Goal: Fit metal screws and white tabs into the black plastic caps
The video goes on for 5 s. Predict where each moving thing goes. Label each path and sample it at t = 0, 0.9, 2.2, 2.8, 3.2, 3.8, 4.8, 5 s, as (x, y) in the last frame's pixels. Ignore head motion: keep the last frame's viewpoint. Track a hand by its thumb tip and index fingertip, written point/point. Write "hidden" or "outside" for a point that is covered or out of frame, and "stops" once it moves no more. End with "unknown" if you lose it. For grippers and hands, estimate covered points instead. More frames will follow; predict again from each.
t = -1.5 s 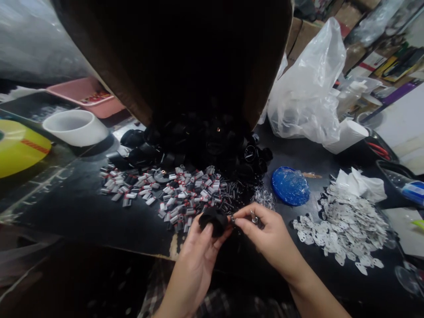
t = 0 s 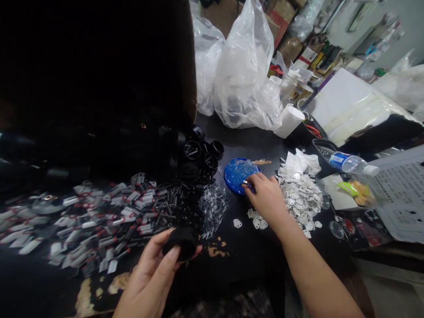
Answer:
black plastic cap: (181, 244) (192, 244) (154, 263) (148, 264) (164, 260) (174, 255) (178, 275) (177, 268)
small screwdriver: (250, 185) (237, 229) (198, 244) (221, 244) (210, 253) (216, 258) (217, 260) (213, 273)
left hand: (178, 245)/(176, 229) (189, 242)/(196, 234) (151, 258)/(161, 252) (147, 261)/(154, 253) (160, 260)/(166, 245) (174, 255)/(173, 256) (176, 260)/(185, 249) (175, 255)/(183, 245)
right hand: (247, 183)/(247, 184) (214, 228)/(215, 229) (196, 244)/(194, 244) (208, 242)/(204, 244) (195, 252)/(194, 252) (201, 250)/(198, 249) (190, 273)/(194, 270) (195, 266)/(188, 269)

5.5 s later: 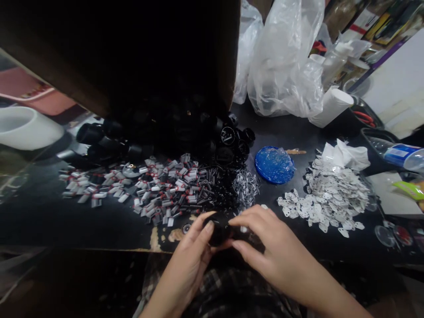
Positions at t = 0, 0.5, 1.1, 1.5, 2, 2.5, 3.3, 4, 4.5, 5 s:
black plastic cap: (217, 229) (219, 230) (204, 225) (214, 224) (227, 221) (229, 225) (226, 212) (231, 218) (234, 219) (234, 222)
small screwdriver: (248, 232) (245, 234) (238, 217) (240, 227) (250, 230) (245, 232) (254, 224) (254, 236) (257, 239) (256, 242)
left hand: (213, 219)/(217, 213) (211, 226)/(217, 218) (204, 221)/(206, 212) (211, 223)/(211, 211) (221, 228)/(217, 214) (232, 237)/(232, 221) (218, 218)/(224, 211) (222, 226)/(220, 211) (226, 229)/(225, 213) (234, 232)/(232, 219)
right hand: (240, 237)/(231, 227) (239, 241)/(231, 237) (239, 215)/(238, 219) (235, 221)/(233, 225) (240, 222)/(237, 228) (240, 225)/(236, 232) (246, 220)/(243, 219) (247, 227)/(239, 229) (248, 229)/(241, 232) (247, 232)/(240, 236)

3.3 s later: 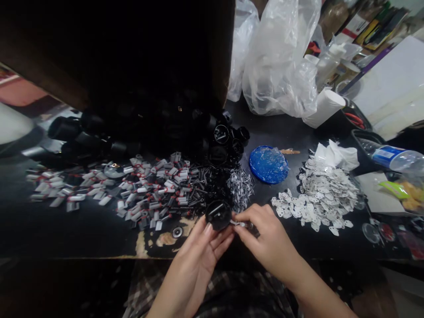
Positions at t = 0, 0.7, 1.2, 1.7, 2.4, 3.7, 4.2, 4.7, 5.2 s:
black plastic cap: (219, 215) (224, 221) (227, 222) (227, 225) hidden hidden hidden hidden hidden
black plastic cap: hidden hidden hidden hidden hidden (96, 156) (182, 236) (144, 224) (147, 220)
small screwdriver: (248, 227) (248, 240) (251, 243) (250, 246) outside (208, 270) (210, 238) (187, 191) (192, 209)
left hand: (210, 221)/(217, 214) (215, 230)/(213, 214) (218, 233)/(218, 215) (227, 236)/(225, 222) unknown
right hand: (240, 223)/(236, 222) (240, 230)/(232, 234) (241, 233)/(234, 236) (240, 235)/(233, 240) outside (184, 287)/(184, 281) (191, 243)/(187, 234) (183, 188)/(187, 188) (185, 209)/(181, 212)

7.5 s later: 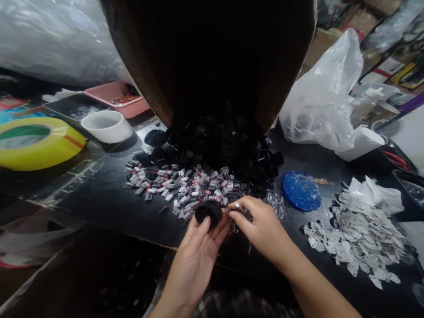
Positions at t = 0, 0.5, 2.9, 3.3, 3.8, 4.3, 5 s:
black plastic cap: (208, 215) (222, 224) (249, 230) (246, 229) (263, 229) (261, 233) (257, 268)
small screwdriver: (243, 212) (243, 227) (315, 204) (316, 205) (312, 226) (304, 234) (290, 263)
left hand: (210, 213)/(213, 206) (222, 225)/(222, 213) (248, 228)/(242, 217) (246, 226)/(240, 216) (264, 225)/(267, 222) (260, 229)/(263, 224) (254, 261)/(257, 254)
right hand: (232, 213)/(229, 209) (241, 226)/(230, 221) (310, 200)/(310, 201) (310, 201)/(309, 202) (294, 222)/(293, 225) (285, 228)/(284, 231) (270, 270)/(268, 273)

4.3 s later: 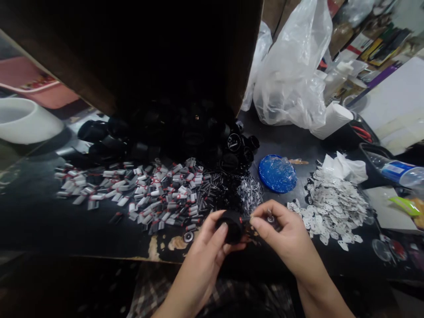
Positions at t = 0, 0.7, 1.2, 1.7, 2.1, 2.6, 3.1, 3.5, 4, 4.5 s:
black plastic cap: (229, 227) (222, 267) (202, 223) (215, 229) (214, 231) (215, 241) (219, 254) (218, 244) (206, 238) (204, 243)
small screwdriver: (272, 221) (258, 255) (244, 221) (254, 235) (256, 233) (253, 246) (256, 246) (251, 257) (239, 244) (250, 246)
left hand: (228, 223)/(232, 216) (220, 259)/(225, 250) (199, 219)/(203, 212) (215, 227)/(220, 221) (211, 229)/(213, 220) (210, 235)/(214, 225) (218, 242)/(225, 237) (217, 236)/(220, 227) (207, 230)/(210, 221) (202, 247)/(204, 234)
right hand: (252, 218)/(253, 221) (234, 267)/(236, 269) (238, 221)/(239, 219) (239, 233)/(233, 230) (236, 230)/(240, 227) (235, 240)/(231, 236) (231, 256)/(237, 254) (236, 246)/(230, 248) (237, 257)/(224, 241) (248, 251)/(243, 253)

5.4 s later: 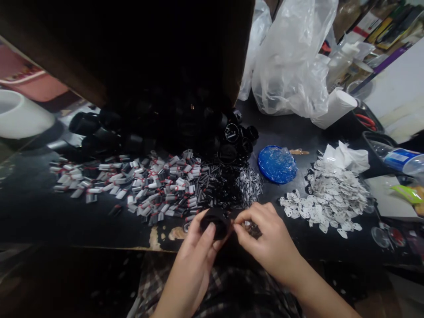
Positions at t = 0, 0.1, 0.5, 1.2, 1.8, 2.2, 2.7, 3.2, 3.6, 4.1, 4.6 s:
black plastic cap: (215, 224) (216, 225) (231, 222) (234, 226) (227, 226) (232, 202) (234, 207) (232, 205) (214, 196) (234, 231) (246, 222)
small screwdriver: (252, 228) (253, 229) (254, 235) (249, 236) (268, 239) (271, 235) (263, 233) (256, 227) (278, 214) (275, 226) (295, 204)
left hand: (213, 220)/(215, 211) (214, 223)/(213, 212) (226, 233)/(223, 215) (236, 235)/(237, 221) (226, 224)/(227, 214) (236, 204)/(230, 190) (236, 207)/(232, 201) (231, 201)/(229, 196) (216, 197)/(210, 189) (238, 223)/(238, 227) (243, 225)/(246, 218)
right hand: (237, 223)/(237, 229) (238, 223)/(236, 228) (241, 223)/(237, 228) (245, 226)/(242, 236) (253, 234)/(249, 242) (264, 241)/(255, 228) (256, 238)/(249, 222) (250, 234)/(248, 224) (283, 214)/(273, 205) (269, 232)/(264, 224) (293, 202)/(289, 200)

